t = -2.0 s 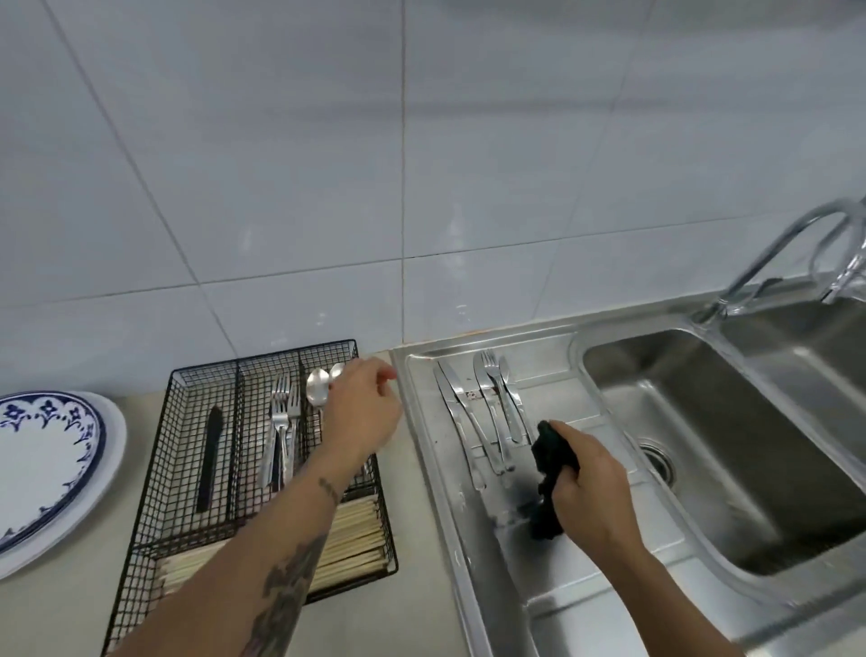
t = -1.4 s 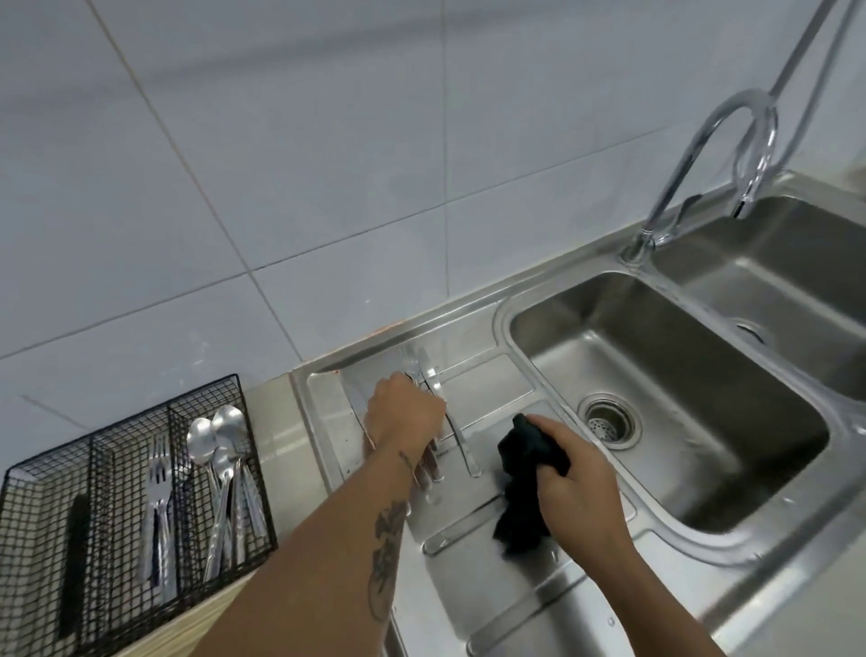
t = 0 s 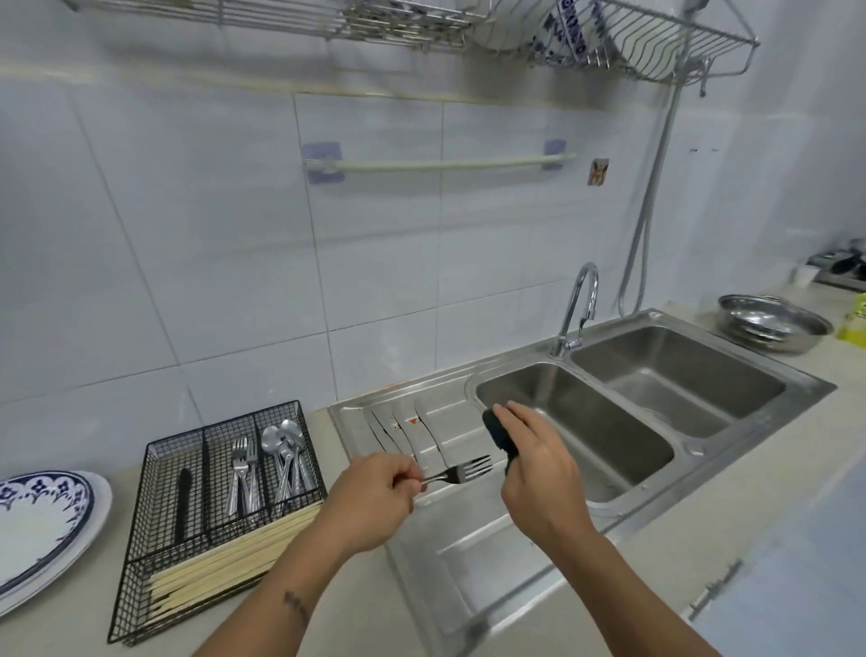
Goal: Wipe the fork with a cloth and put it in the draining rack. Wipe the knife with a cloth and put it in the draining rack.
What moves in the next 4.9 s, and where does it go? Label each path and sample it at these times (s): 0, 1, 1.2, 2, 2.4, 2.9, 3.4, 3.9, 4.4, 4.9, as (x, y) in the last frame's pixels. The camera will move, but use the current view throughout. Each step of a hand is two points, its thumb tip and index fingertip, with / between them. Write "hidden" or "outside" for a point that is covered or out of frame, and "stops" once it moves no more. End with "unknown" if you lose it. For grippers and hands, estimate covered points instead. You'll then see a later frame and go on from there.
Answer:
dark cloth: (501, 436) (470, 481) (483, 495) (444, 512) (458, 489) (432, 495) (413, 472) (375, 476) (402, 472) (446, 482)
steel fork: (444, 475) (427, 511) (426, 485) (404, 476) (403, 471) (389, 462) (361, 472) (260, 454) (237, 481) (244, 482)
left hand: (414, 478)/(424, 489) (409, 532)/(430, 527) (430, 489)/(437, 508) (388, 465)/(393, 469) (391, 464)/(389, 460) (382, 455)/(385, 456) (353, 469)/(358, 468) (237, 440)/(244, 440) (232, 446)/(224, 431) (399, 448)/(371, 437)
right hand: (519, 456)/(502, 406) (492, 491)/(459, 452) (504, 483)/(472, 440) (463, 531)/(447, 465) (473, 505)/(452, 460) (455, 505)/(428, 453) (431, 516)/(399, 466) (388, 482)/(357, 444) (416, 460)/(389, 436) (464, 479)/(439, 445)

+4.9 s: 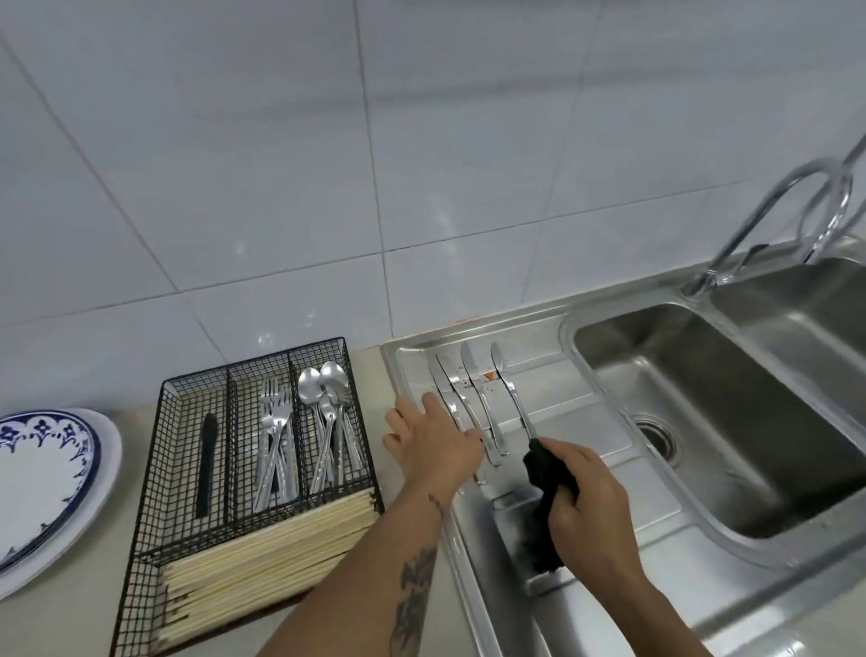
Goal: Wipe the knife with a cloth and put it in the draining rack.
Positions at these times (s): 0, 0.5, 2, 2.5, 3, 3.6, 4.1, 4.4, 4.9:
dark cloth: (545, 499) (550, 518) (711, 603) outside outside (581, 639) (485, 624) (496, 586) (449, 631)
steel table knife: (451, 410) (428, 424) (690, 635) outside (770, 637) (452, 586) (387, 551) (378, 559) (355, 546)
left hand: (476, 426)/(438, 402) (438, 465)/(416, 435) (671, 622)/outside outside outside/(803, 649) (460, 607)/(473, 604) (385, 571)/(398, 585) (368, 563)/(378, 572) (345, 553)/(362, 579)
right hand: (571, 497)/(539, 443) (574, 515)/(542, 459) (706, 652)/(702, 573) outside outside outside/(568, 583) (516, 654)/(466, 570) outside/(472, 569) outside/(410, 579)

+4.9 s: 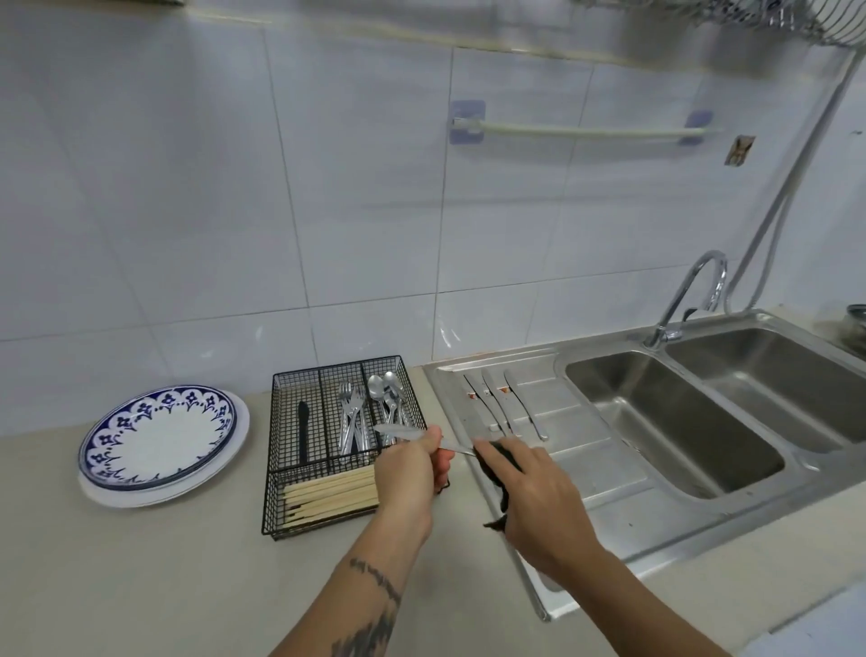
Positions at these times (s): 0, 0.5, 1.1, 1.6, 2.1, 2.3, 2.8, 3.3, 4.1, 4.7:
dark cloth: (498, 477) (483, 487) (490, 488) (540, 474) (615, 467) (622, 463) (610, 481) (524, 448) (537, 455) (560, 464)
steel table knife: (436, 443) (332, 425) (304, 420) (312, 428) stops
steel table knife: (487, 406) (487, 406) (487, 406) (487, 406) (487, 406) (484, 400) (485, 415) (499, 446) (515, 460) (536, 477)
left hand: (437, 432)/(448, 445) (326, 407)/(337, 410) (306, 418)/(311, 425) (413, 404)/(421, 390) (499, 415)/(484, 415) (504, 431)/(478, 409) (481, 430)/(471, 428) (500, 443)/(485, 451) (499, 452)/(508, 469) (529, 478)/(536, 499)
right hand: (501, 517)/(476, 443) (491, 472)/(464, 427) (504, 464)/(472, 439) (560, 459)/(525, 425) (631, 458)/(598, 424) (637, 453)/(604, 420) (630, 472)/(593, 433) (546, 493)/(517, 435) (565, 489)/(531, 437) (577, 477)/(543, 438)

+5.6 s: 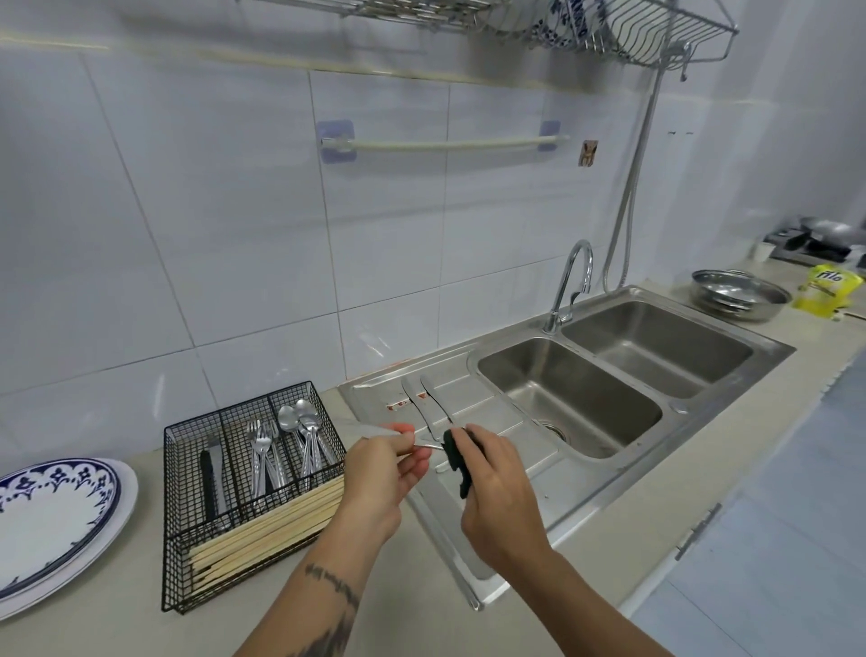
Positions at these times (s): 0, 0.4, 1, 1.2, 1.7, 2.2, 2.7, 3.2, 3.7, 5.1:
dark cloth: (459, 458) (453, 443) (395, 452) (390, 456) (376, 462) (432, 451) (484, 459) (517, 446) (514, 450) (485, 393)
steel table knife: (409, 440) (401, 431) (353, 427) (316, 438) (195, 470) (201, 476) (207, 484) stops
steel table knife: (419, 410) (419, 410) (419, 410) (419, 410) (419, 410) (419, 410) (419, 410) (419, 410) (420, 417) (388, 409)
left hand: (411, 440)/(413, 428) (404, 423)/(409, 433) (360, 430)/(370, 431) (313, 435)/(326, 436) (199, 448)/(218, 453) (217, 474)/(219, 474) (403, 404)/(408, 407) (437, 421)/(418, 409) (427, 429)/(419, 431) (353, 419)/(367, 423)
right hand: (479, 486)/(457, 433) (469, 455)/(446, 418) (405, 475)/(382, 424) (404, 496)/(373, 445) (399, 481)/(363, 449) (449, 457)/(422, 430) (499, 454)/(476, 425) (530, 434)/(501, 415) (523, 440)/(495, 418) (505, 418)/(481, 376)

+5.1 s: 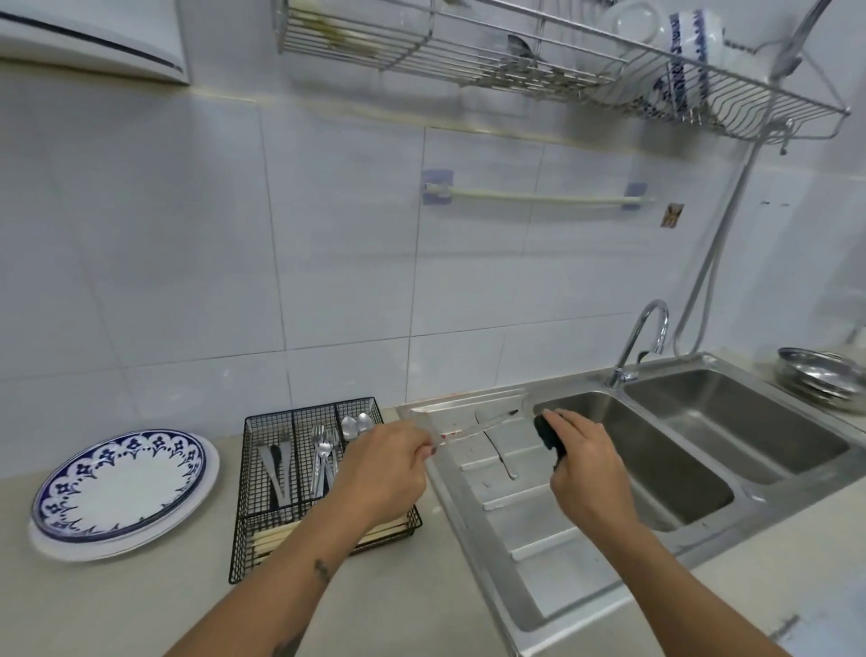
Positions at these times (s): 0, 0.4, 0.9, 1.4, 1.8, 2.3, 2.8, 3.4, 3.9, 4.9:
dark cloth: (549, 436) (499, 468) (580, 459) (498, 482) (494, 493) (488, 454) (515, 466) (493, 468) (465, 478) (496, 489)
steel table knife: (457, 435) (475, 451) (499, 462) (455, 443) (446, 443) (437, 443) (455, 458) (439, 464) (350, 480) hidden
left hand: (426, 438)/(436, 445) (468, 448)/(455, 475) (485, 481)/(489, 490) (471, 451)/(477, 445) (460, 442)/(466, 441) (456, 444)/(462, 442) (466, 463)/(473, 454) (447, 457)/(460, 465) (338, 454)/(352, 470) (341, 429)/(341, 419)
right hand: (567, 465)/(547, 419) (519, 466)/(493, 434) (594, 468)/(576, 428) (520, 509)/(496, 453) (513, 495)/(490, 450) (515, 489)/(482, 439) (531, 494)/(502, 454) (496, 527)/(474, 456) (480, 507)/(453, 450) (505, 487)/(484, 447)

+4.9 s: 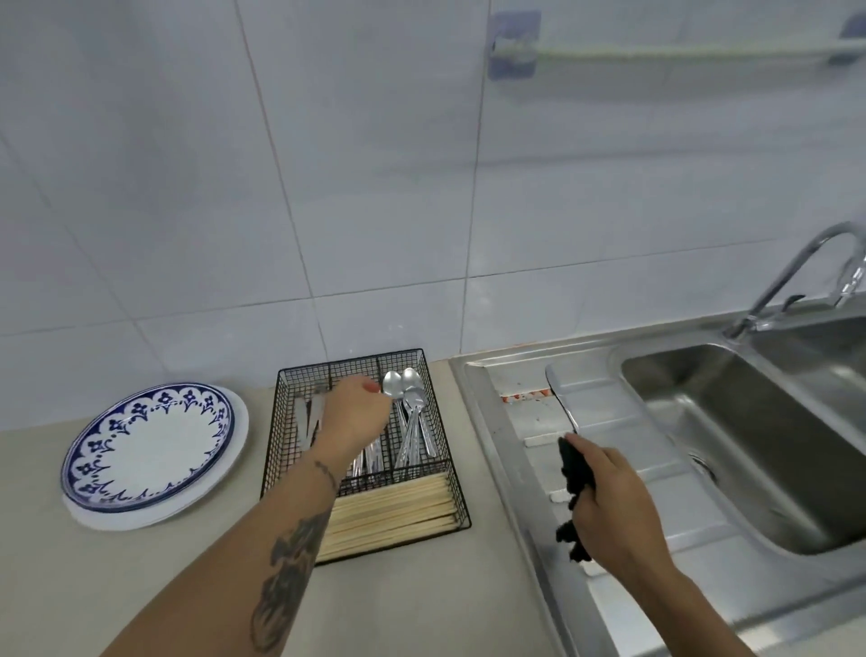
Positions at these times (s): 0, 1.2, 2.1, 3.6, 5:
dark cloth: (575, 494) (718, 509) (575, 484) (631, 502) (578, 494)
steel table knife: (563, 404) (568, 422) (541, 478) (529, 521) (475, 448)
left hand: (380, 400)/(381, 384) (566, 443)/(549, 424) (512, 478)/(487, 486) (517, 520)/(515, 532) (500, 455)/(500, 459)
right hand: (588, 494)/(562, 437) (734, 507)/(692, 454) (600, 534)/(570, 463) (649, 555)/(620, 474) (603, 519)/(576, 445)

